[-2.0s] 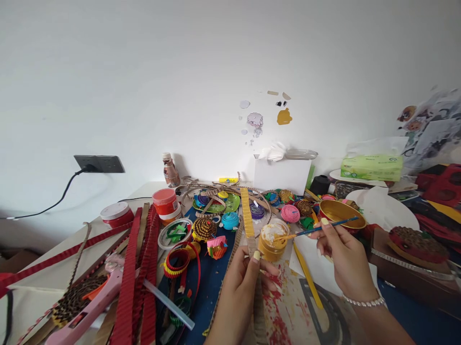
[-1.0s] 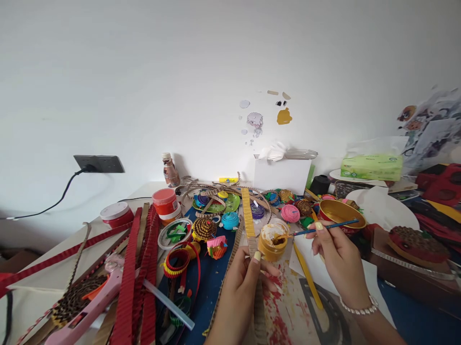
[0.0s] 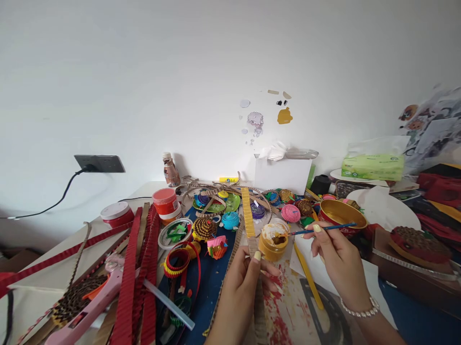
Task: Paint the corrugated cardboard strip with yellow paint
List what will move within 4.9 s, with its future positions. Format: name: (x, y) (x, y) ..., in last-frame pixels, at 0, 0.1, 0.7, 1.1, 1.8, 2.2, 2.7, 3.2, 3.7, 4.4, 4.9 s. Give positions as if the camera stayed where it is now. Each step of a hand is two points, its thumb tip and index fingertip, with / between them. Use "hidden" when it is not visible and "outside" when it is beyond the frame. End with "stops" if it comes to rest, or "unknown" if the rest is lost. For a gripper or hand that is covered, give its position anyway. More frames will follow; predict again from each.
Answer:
blue paintbrush: (317, 230) (317, 230) (318, 231) (311, 232) (308, 227) (318, 226) (325, 226) (332, 244) (325, 248) stops
left hand: (263, 250)/(265, 256) (263, 250)/(265, 257) (264, 250)/(266, 258) (267, 252)/(267, 261) (269, 254)/(269, 265) (271, 255)/(271, 265) (269, 256)/(271, 263) (264, 257)/(268, 259) stops
right hand: (316, 228)/(309, 229) (316, 228)/(308, 229) (314, 229)/(308, 233) (311, 227)/(304, 232) (309, 219)/(305, 234) (324, 215)/(316, 225) (337, 216)/(326, 223) (339, 243)/(321, 245) (335, 249)/(318, 247) stops

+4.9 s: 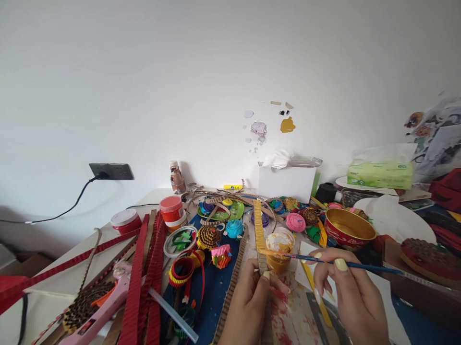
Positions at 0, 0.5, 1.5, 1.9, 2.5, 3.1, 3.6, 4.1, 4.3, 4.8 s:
blue paintbrush: (331, 262) (330, 263) (334, 267) (333, 266) (334, 267) (340, 267) (334, 267) (334, 267) (338, 267) (340, 267)
right hand: (339, 262)/(322, 260) (338, 260)/(320, 260) (342, 268)/(321, 264) (339, 267)/(320, 263) (339, 266)/(320, 263) (345, 267)/(326, 264) (343, 267)/(323, 264) (342, 266)/(324, 265) (345, 267)/(325, 265) (347, 268)/(328, 268)

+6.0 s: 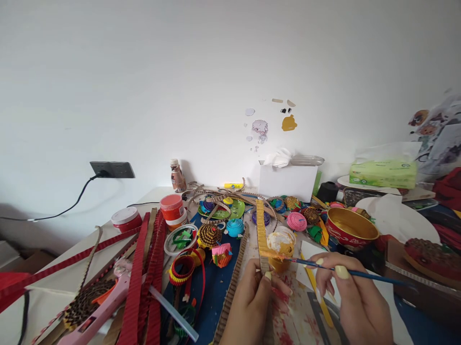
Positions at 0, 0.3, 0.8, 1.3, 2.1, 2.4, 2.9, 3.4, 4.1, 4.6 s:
blue paintbrush: (334, 268) (345, 268) (340, 269) (340, 270) (347, 269) (346, 270) (335, 270) (339, 271) (344, 273) (337, 274)
right hand: (342, 269)/(322, 265) (348, 268)/(330, 264) (344, 269)/(326, 265) (344, 270)/(326, 264) (349, 268)/(331, 266) (350, 269)/(332, 267) (341, 271)/(321, 266) (345, 270)/(327, 267) (347, 271)/(328, 268) (342, 276)/(322, 268)

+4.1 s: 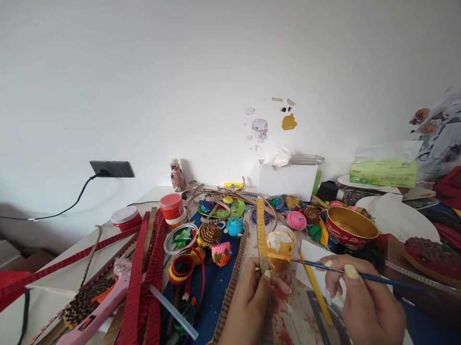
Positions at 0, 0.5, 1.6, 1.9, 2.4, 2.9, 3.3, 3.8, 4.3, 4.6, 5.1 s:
blue paintbrush: (344, 272) (337, 274) (343, 272) (338, 273) (343, 274) (339, 251) (338, 252) (347, 260) (350, 263) stops
partly yellow corrugated cardboard strip: (264, 260) (264, 260) (265, 260) (265, 260) (266, 261) (266, 258) (268, 261) (270, 264) stops
left hand: (273, 268)/(276, 271) (273, 266)/(275, 271) (276, 266)/(277, 271) (275, 267)/(278, 269) (274, 268)/(279, 272) (275, 265)/(279, 271) (279, 269)/(270, 256) (282, 271)/(269, 262) (285, 275)/(270, 266) stops
right hand: (347, 271)/(328, 267) (342, 275)/(322, 267) (349, 273)/(329, 269) (344, 274)/(324, 266) (349, 273)/(332, 269) (348, 246)/(336, 251) (347, 245)/(343, 254) (355, 251)/(347, 260) stops

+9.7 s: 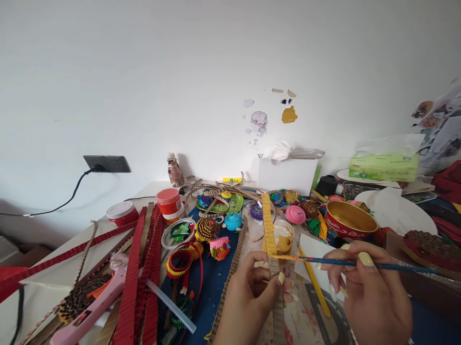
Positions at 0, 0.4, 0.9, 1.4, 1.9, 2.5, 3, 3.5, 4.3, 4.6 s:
blue paintbrush: (352, 264) (352, 264) (353, 264) (357, 267) (363, 264) (360, 265) (358, 259) (358, 261) (350, 264) (347, 263)
left hand: (289, 272)/(274, 264) (287, 273)/(273, 264) (286, 272)/(272, 264) (286, 271)/(271, 264) (286, 272)/(271, 264) (286, 272)/(271, 264) (287, 272)/(271, 264) (286, 272)/(272, 263) (286, 271)/(277, 278) (286, 272)/(277, 279)

